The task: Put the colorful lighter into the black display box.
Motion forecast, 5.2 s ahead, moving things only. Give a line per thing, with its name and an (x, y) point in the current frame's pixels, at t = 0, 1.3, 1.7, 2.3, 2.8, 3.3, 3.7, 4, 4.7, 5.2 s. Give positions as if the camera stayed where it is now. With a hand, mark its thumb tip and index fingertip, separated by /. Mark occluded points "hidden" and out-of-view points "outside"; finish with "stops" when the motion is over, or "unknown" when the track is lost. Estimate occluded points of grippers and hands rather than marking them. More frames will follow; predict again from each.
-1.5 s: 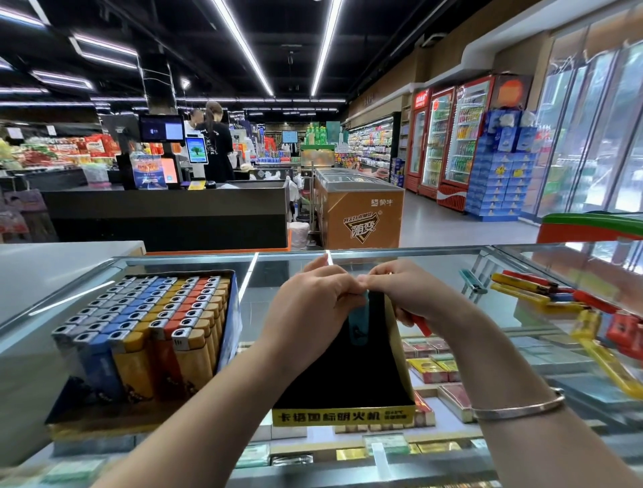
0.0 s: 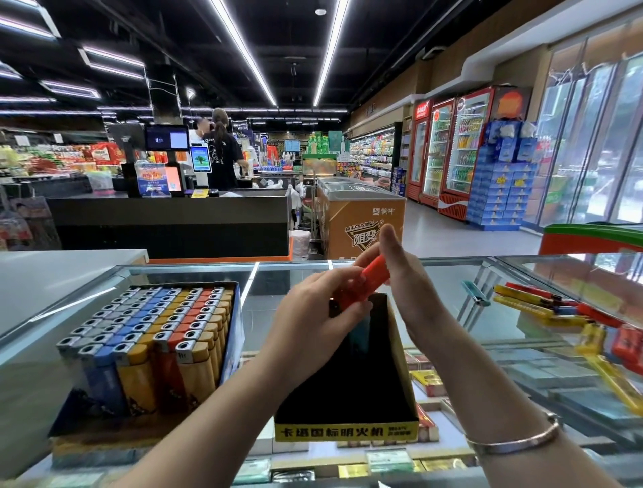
red lighter: (364, 282) (302, 282) (321, 321) (314, 334) (318, 333) (354, 336) stops
left hand: (374, 305)/(369, 269) (315, 253)/(325, 250) (339, 300)/(341, 279) (333, 315)/(323, 300) (332, 319)/(336, 301) (350, 321)/(343, 277) (355, 321)/(350, 285) (364, 324)/(359, 285) stops
right hand: (388, 230)/(356, 272) (366, 259)/(355, 291) (363, 261)/(353, 292) (363, 262)/(353, 292) (361, 269)/(353, 294) (386, 280)/(375, 286) (507, 307)/(516, 313) (594, 356)/(590, 363) (578, 315)/outside (557, 346)/(554, 338)

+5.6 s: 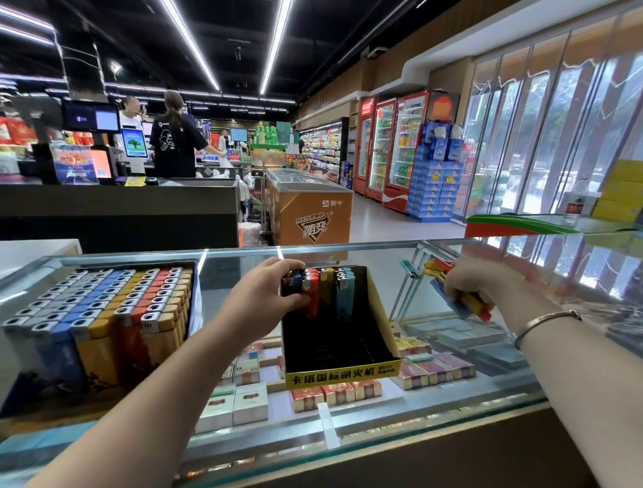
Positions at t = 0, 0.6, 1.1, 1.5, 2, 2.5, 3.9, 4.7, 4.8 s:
blue lighter: (451, 299) (332, 244) (334, 279) (330, 275) (275, 260) (279, 288) (274, 302) (272, 294) (272, 294)
red lighter: hidden (352, 272) (361, 297) (353, 301) (352, 265) (351, 267) (350, 269) (319, 276) (307, 277)
yellow lighter: (473, 302) (350, 240) (350, 266) (344, 264) (361, 247) (360, 249) (359, 250) (339, 266) (335, 265)
red lighter: hidden (354, 209) (345, 230) (339, 229) (372, 215) (372, 219) (371, 220) (345, 230) (343, 229)
left hand: (308, 294)/(308, 260) (291, 307)/(297, 273) (316, 265)/(327, 235) (312, 262)/(316, 251) (284, 235)/(276, 225) (300, 268)/(294, 250) (278, 281)/(287, 269) (306, 270)/(303, 263) (305, 275)/(302, 265)
right hand: (457, 301)/(445, 295) (323, 247)/(315, 227) (327, 277)/(312, 254) (320, 270)/(307, 265) (337, 244)/(340, 229) (336, 245)/(342, 232) (334, 246)/(339, 232) (316, 277)/(303, 246) (310, 274)/(303, 242)

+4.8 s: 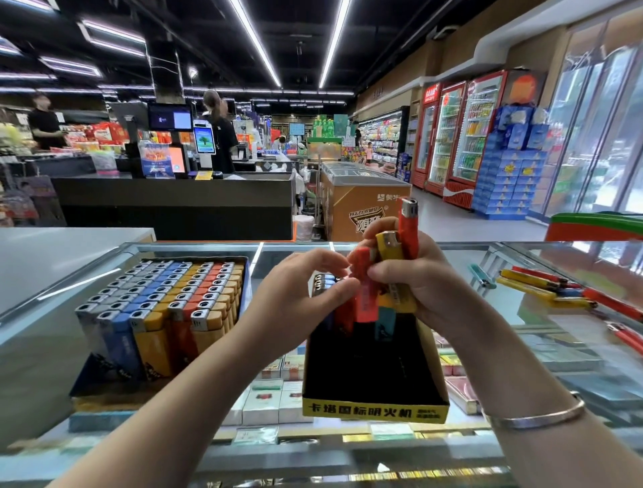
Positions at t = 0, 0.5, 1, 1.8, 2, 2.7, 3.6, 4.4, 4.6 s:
red lighter: (364, 285) (361, 292) (358, 298) (343, 306) (345, 314) stops
yellow lighter: (396, 272) (386, 268) (419, 253) (416, 263) (414, 263) (415, 264) (371, 271) (357, 281) (354, 280)
red lighter: (408, 230) (406, 233) (445, 219) (432, 227) (431, 227) (431, 228) (381, 251) (431, 224) (432, 224)
left hand: (360, 282)/(357, 269) (359, 289)/(352, 282) (373, 299)/(366, 266) (361, 306)/(360, 275) (365, 312)/(360, 288) (354, 301)/(351, 290) (358, 278)/(364, 245) (351, 281)/(351, 257) (349, 276)/(346, 263)
right hand: (367, 279)/(360, 243) (353, 268)/(359, 244) (397, 242)/(402, 226) (391, 255)/(392, 240) (389, 256)/(393, 240) (390, 257)/(393, 241) (340, 296)/(358, 262) (399, 228)/(409, 238) (400, 228)/(409, 237)

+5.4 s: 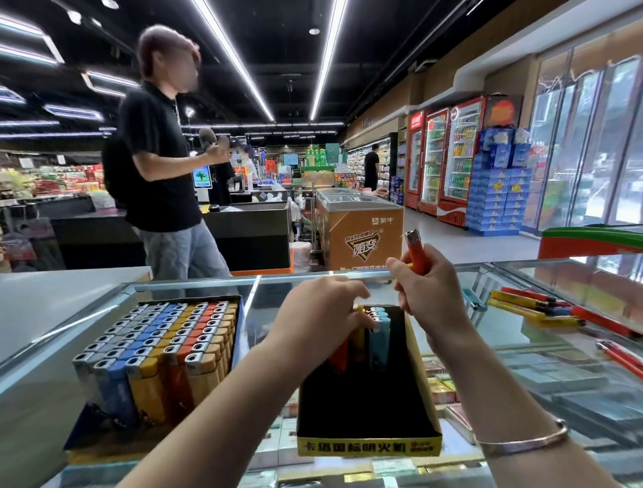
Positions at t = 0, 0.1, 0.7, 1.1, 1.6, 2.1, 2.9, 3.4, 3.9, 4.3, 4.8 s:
yellow lighter: hidden hidden hidden hidden hidden hidden hidden hidden hidden (409, 286) (384, 267)
red lighter: (417, 255) (416, 254) (417, 256) (417, 256) (416, 255) (415, 256) (415, 257) (415, 255) (418, 255) (444, 257) (425, 249)
left hand: (380, 317)/(371, 295) (380, 316)/(368, 300) (363, 307)/(378, 301) (365, 310)/(380, 306) (370, 315)/(380, 307) (373, 317)/(379, 306) (369, 305)/(374, 298) (369, 311)/(372, 299) (367, 310)/(362, 307) (363, 312)/(360, 308) (383, 295)/(377, 286)
right hand: (388, 254)/(398, 267) (387, 255)/(397, 267) (390, 257)/(402, 271) (389, 257)/(402, 272) (388, 257)/(399, 269) (387, 258)/(398, 272) (387, 259)/(397, 271) (387, 258)/(396, 270) (389, 257)/(399, 271) (403, 261)/(401, 247) (382, 267)/(376, 255)

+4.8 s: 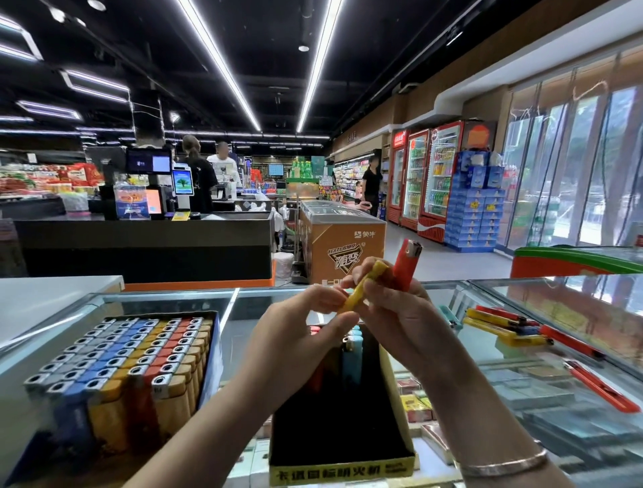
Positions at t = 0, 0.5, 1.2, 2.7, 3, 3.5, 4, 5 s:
yellow lighter: (363, 288) (336, 311) (331, 348) (332, 362) stops
red lighter: (403, 271) (392, 280) (389, 287) (335, 307) (306, 313) (310, 369) stops
left hand: (361, 317)/(355, 306) (359, 319)/(352, 305) (359, 355)/(353, 327) (340, 302)/(333, 274) (298, 295)/(301, 279) (324, 352)/(335, 339) (322, 356)/(329, 347) (323, 355)/(335, 345)
right hand: (360, 287)/(355, 275) (358, 275)/(336, 267) (358, 289)/(352, 296) (306, 321)/(321, 314) (320, 320)/(327, 320) stops

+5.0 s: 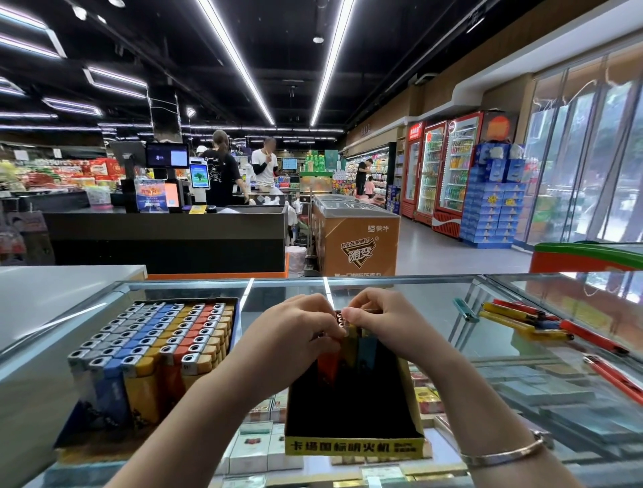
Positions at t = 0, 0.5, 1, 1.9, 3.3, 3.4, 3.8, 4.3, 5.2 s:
red lighter: (328, 356) (364, 347) stops
bunch of colorful lighters: (517, 317) (517, 317) (517, 317) (462, 290) (473, 299) (472, 299) (470, 292) (471, 291) (442, 276)
left hand: (341, 341)/(352, 332) (350, 346)/(357, 306) (379, 334)/(371, 294) (378, 337)/(375, 294) (376, 338)/(375, 296) (376, 338)/(375, 296) (376, 339)/(373, 297) (376, 339)/(373, 296) (363, 335)/(362, 310)
right hand: (337, 308)/(343, 311) (347, 303)/(352, 307) (502, 314)/(503, 317) (467, 303)/(469, 307) (500, 309)/(499, 310) (499, 310)/(493, 311) (498, 309)/(496, 307) (491, 309)/(497, 313) (437, 285)/(441, 271)

